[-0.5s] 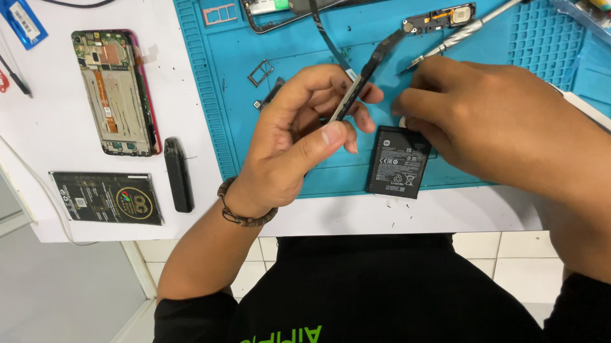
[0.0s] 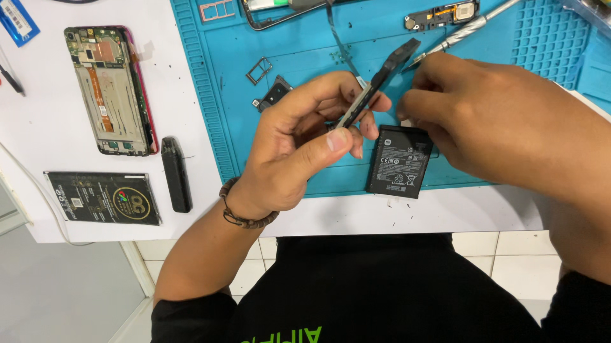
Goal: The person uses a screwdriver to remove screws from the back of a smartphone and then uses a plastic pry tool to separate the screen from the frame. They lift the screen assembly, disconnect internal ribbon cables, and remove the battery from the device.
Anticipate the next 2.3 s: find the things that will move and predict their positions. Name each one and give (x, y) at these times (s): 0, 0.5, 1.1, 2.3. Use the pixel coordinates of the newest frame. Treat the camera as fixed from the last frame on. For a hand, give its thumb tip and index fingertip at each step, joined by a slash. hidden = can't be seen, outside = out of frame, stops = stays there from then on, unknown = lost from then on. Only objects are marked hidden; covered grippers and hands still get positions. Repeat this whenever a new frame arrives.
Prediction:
black smartphone screen assembly: (372, 88) (378, 95) (267, 109) (203, 190)
black phone battery with white print: (399, 162) (399, 162) (399, 184) (282, 167)
left hand: (347, 139)/(371, 103) (351, 140)/(371, 109) (237, 103)/(249, 34) (169, 200)/(215, 154)
right hand: (432, 121)/(425, 123) (430, 130)/(420, 112) (390, 206)/(394, 134) (315, 166)/(244, 135)

